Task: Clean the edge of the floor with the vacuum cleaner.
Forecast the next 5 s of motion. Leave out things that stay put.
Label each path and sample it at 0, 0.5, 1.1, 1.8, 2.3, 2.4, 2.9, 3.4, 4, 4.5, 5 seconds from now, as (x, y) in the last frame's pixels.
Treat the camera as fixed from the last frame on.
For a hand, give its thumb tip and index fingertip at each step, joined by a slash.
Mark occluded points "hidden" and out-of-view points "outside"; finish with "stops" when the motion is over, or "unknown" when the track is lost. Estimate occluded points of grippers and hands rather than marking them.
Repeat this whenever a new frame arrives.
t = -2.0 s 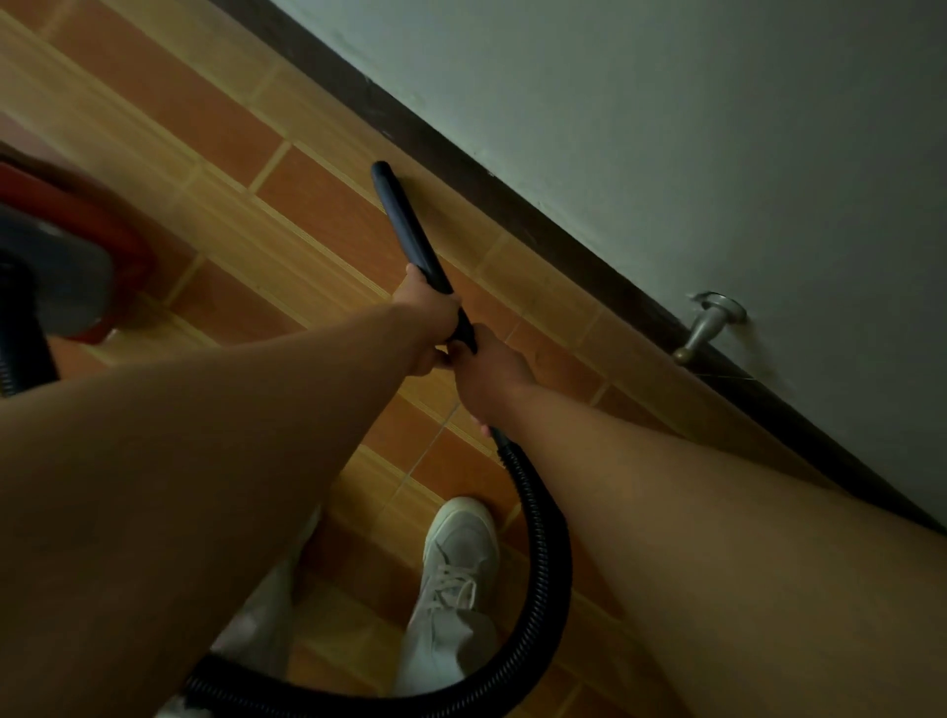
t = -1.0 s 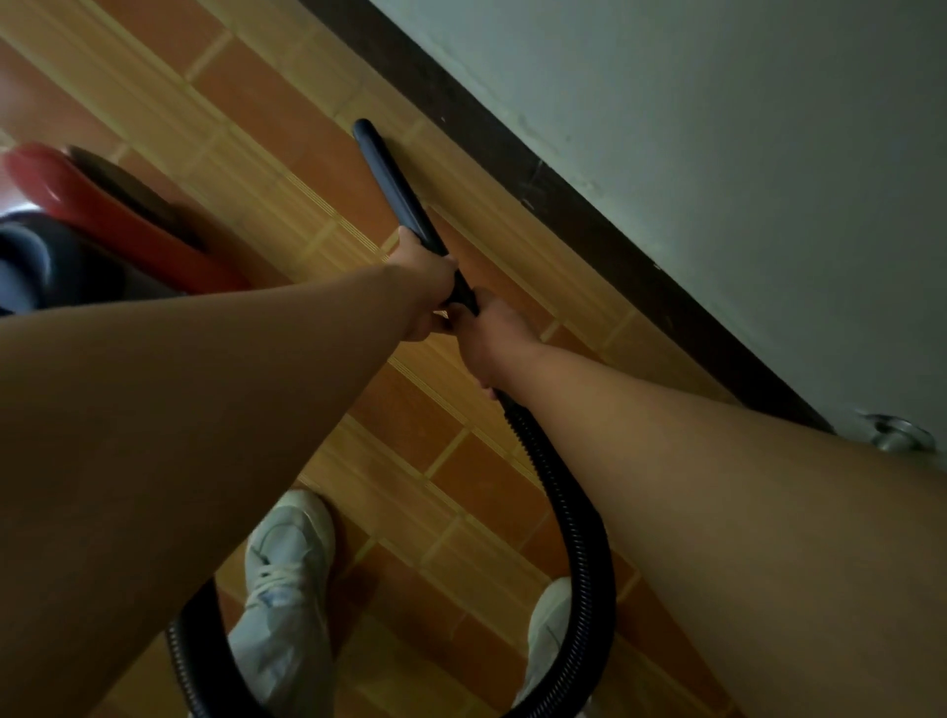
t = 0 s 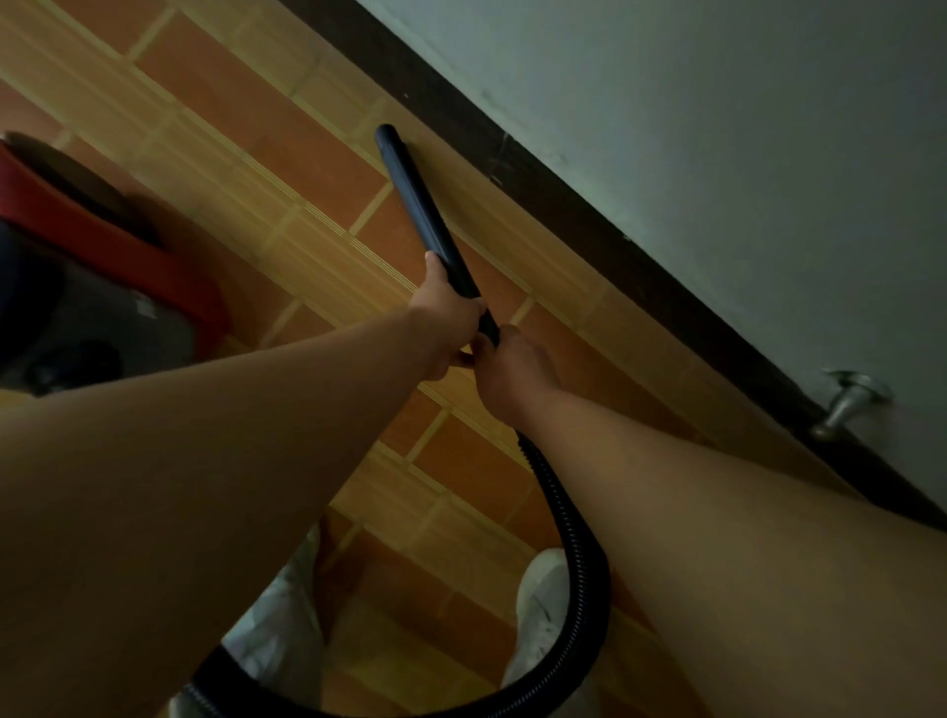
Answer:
black vacuum wand with hose: (435, 234) (558, 343) (455, 301) (188, 77) outside outside outside outside outside outside outside
left hand: (481, 311)/(432, 253) (593, 421)/(549, 354) (500, 380)/(465, 318) (229, 172)/(241, 153) (188, 41)/(193, 28) (184, 32)/(181, 14) outside outside outside outside outside
right hand: (479, 330)/(486, 346) (593, 442)/(586, 453) (505, 414)/(508, 427) (253, 226)/(275, 241) (227, 100)/(239, 126) (221, 92)/(233, 119) (167, 28)/(172, 57) outside/(156, 16) outside/(188, 34) outside outside

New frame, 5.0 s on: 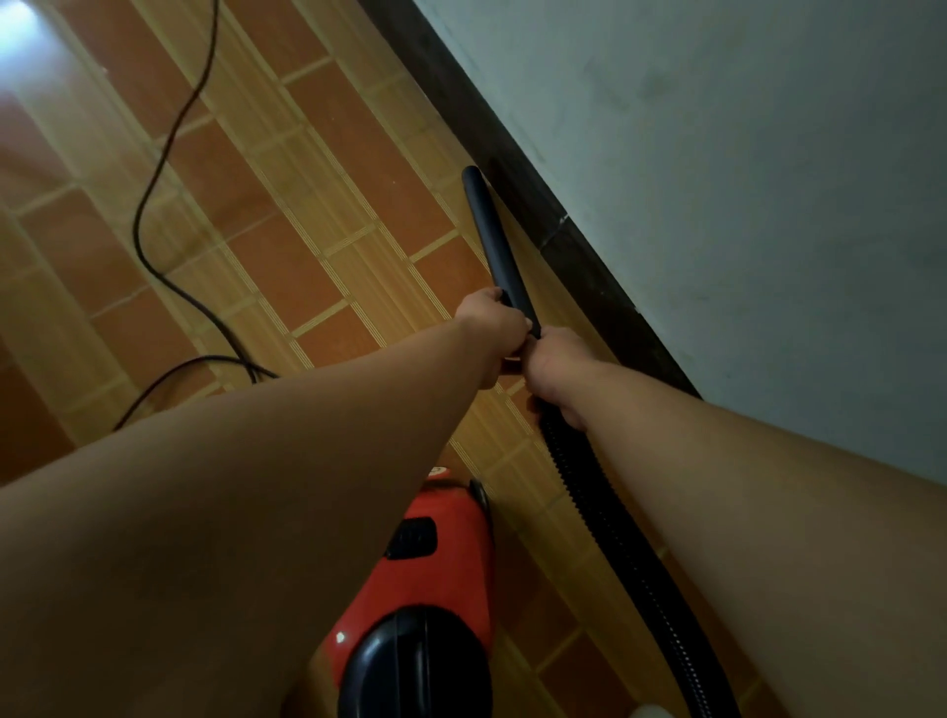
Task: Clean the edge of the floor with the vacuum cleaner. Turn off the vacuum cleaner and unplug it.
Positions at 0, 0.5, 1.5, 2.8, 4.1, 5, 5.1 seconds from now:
black vacuum wand with hose: (500, 255) (438, 235) hidden hidden outside (269, 618) (271, 615)
red canister vacuum cleaner: (419, 607) (419, 607) (419, 607) (390, 560) stops
left hand: (524, 325)/(500, 289) (492, 313)/(466, 276) (412, 617)/(401, 578) (407, 601)/(381, 623) outside/(341, 521) (341, 687)/(342, 505) (341, 687)/(341, 506)
right hand: (526, 352)/(516, 351) (494, 337)/(487, 337) (519, 560)/(545, 521) (526, 573)/(561, 521) (428, 587)/(471, 568) (424, 572)/(468, 554) (424, 572)/(468, 554)

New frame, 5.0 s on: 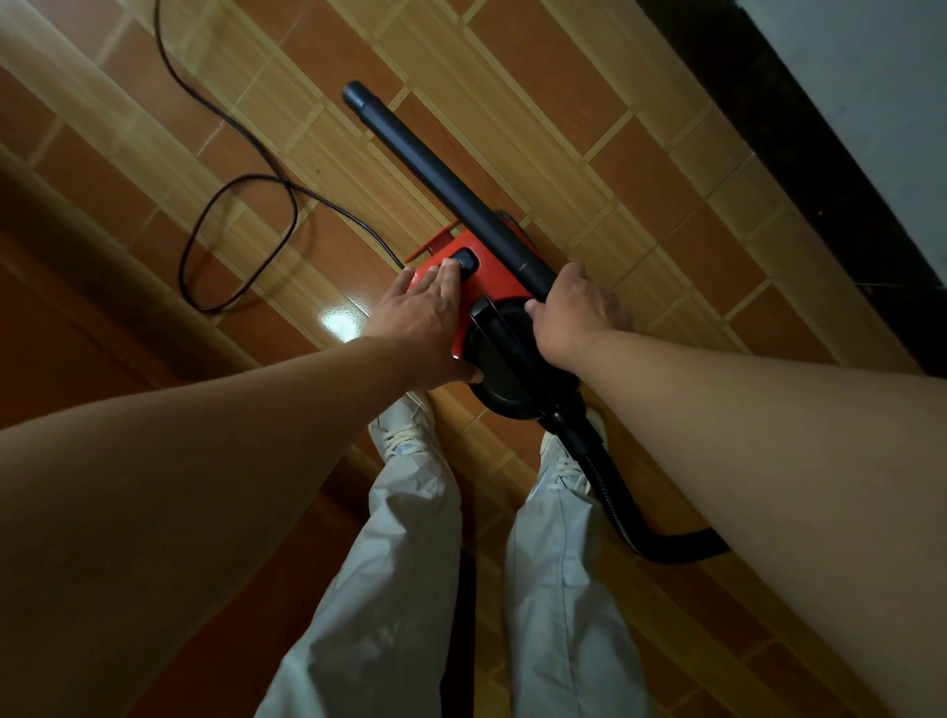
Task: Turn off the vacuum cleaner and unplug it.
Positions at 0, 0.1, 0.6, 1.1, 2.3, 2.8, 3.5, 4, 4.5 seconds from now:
black vacuum wand with hose: (451, 191) (454, 191) (448, 184) (463, 223) (502, 208) (563, 182) stops
left hand: (482, 379)/(454, 253) (482, 378)/(453, 253) (489, 383)/(474, 255) (534, 390)/(556, 268) (538, 396)/(572, 276) (542, 398)/(571, 272) (522, 403)/(508, 243) unknown
right hand: (531, 298)/(566, 285) (531, 298)/(566, 285) (544, 295)/(581, 281) (595, 292)/(624, 278) (610, 261)/(639, 244) (597, 264)/(619, 251) (572, 293)/(596, 283) unknown

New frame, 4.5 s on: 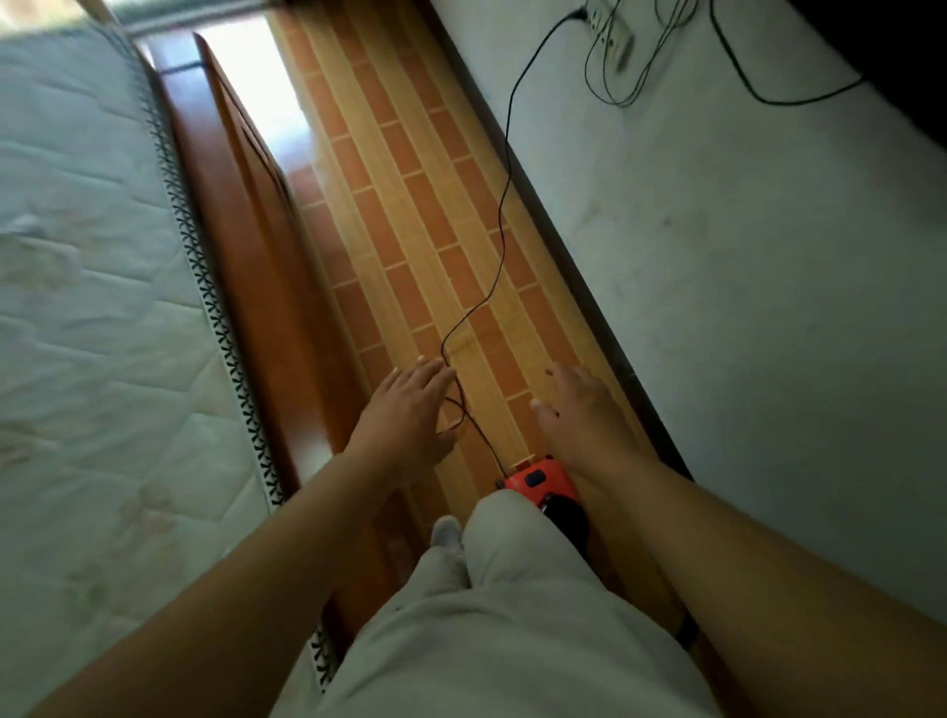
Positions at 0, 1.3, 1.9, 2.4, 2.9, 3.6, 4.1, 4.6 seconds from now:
black power cord with plug: (451, 338) (451, 338) (451, 338) (451, 338) (451, 338) (488, 89) stops
left hand: (462, 429)/(455, 356) (419, 115)/(430, 61) (396, 8)/outside outside outside (528, 18)/outside (513, 25)/(541, 9) (499, 48)/(527, 35)
right hand: (535, 395)/(547, 362) (481, 91)/(502, 90) outside/(488, 7) outside outside (572, 24)/(560, 33) (572, 22)/(562, 31) (539, 64)/(530, 59)

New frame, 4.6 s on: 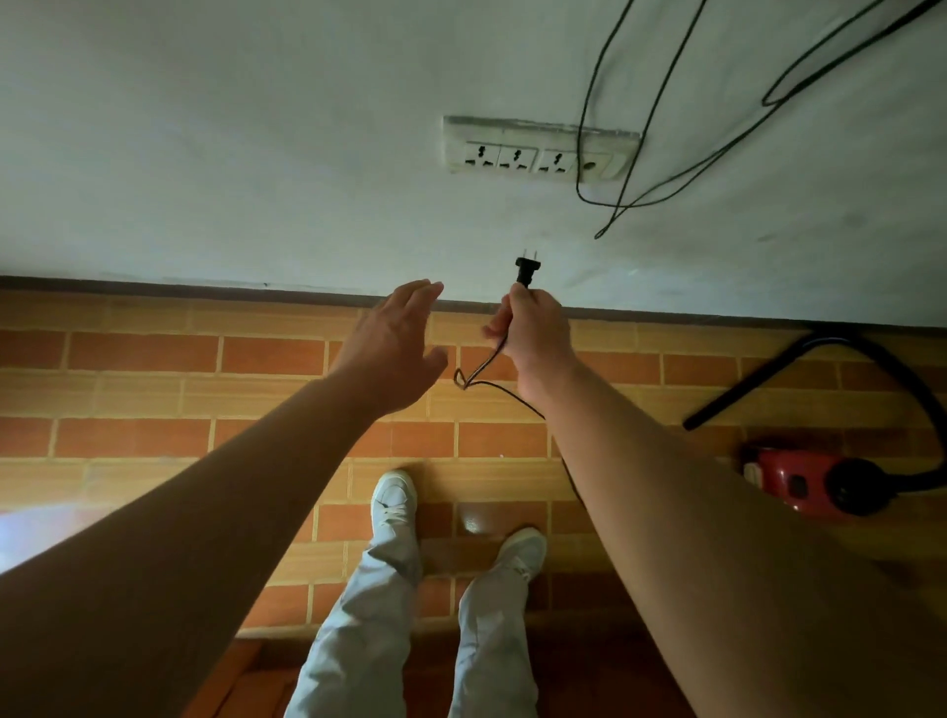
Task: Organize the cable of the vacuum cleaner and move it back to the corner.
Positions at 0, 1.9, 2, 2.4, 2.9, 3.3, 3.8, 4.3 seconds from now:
black power cord with plug: (518, 400) (588, 487) (587, 490) (584, 503) (584, 524) (580, 524) (578, 529) (571, 523)
right hand: (514, 293)/(498, 305) (621, 496)/(634, 490) unknown

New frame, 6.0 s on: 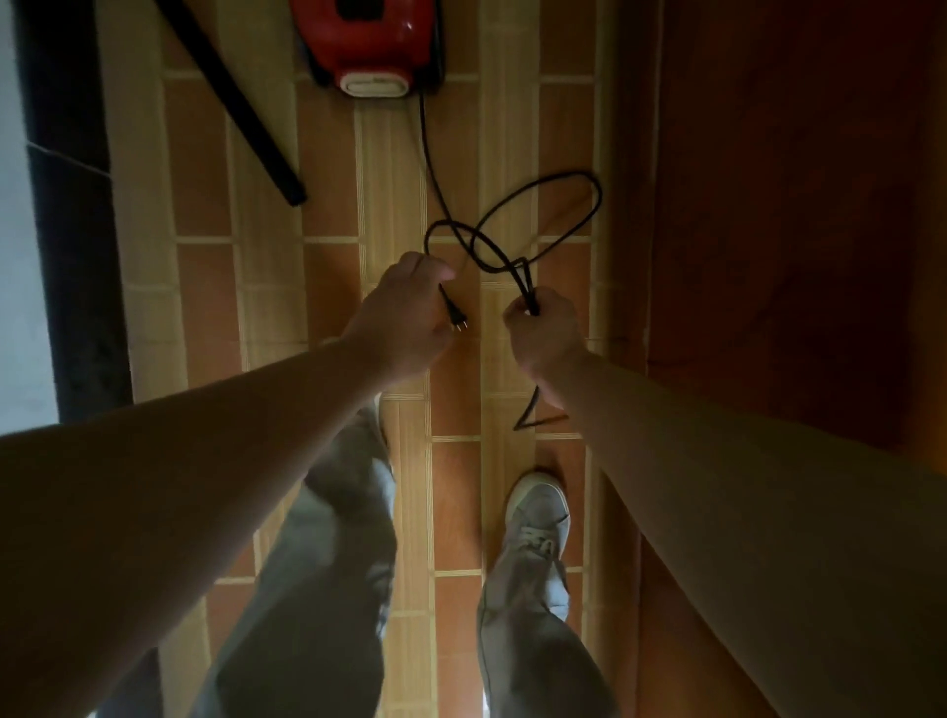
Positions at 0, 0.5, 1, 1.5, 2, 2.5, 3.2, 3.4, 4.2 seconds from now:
black vacuum wand with hose: (229, 92) (229, 92) (229, 92) (229, 92) (229, 92) (229, 92) (229, 92) (229, 92) (200, 51)
black power cord with plug: (515, 266) (483, 181) (485, 135) (496, 96) (497, 129) (505, 150) (509, 122) (491, 93) (440, 79)
left hand: (444, 323)/(448, 269) (385, 181)/(397, 91) (464, 130)/(453, 146) (462, 120)/(461, 117) (461, 149)/(459, 153) (467, 180)/(462, 157) (461, 143)/(471, 106) (453, 129)/(472, 94) (311, 111)/(321, 94)
right hand: (517, 302)/(507, 308) (489, 191)/(485, 211) (511, 147)/(521, 140) (580, 79)/(605, 132) (514, 98)/(552, 166) (518, 126)/(517, 168) (510, 99)/(501, 100) (481, 72)/(468, 63) (409, 89)/(419, 86)

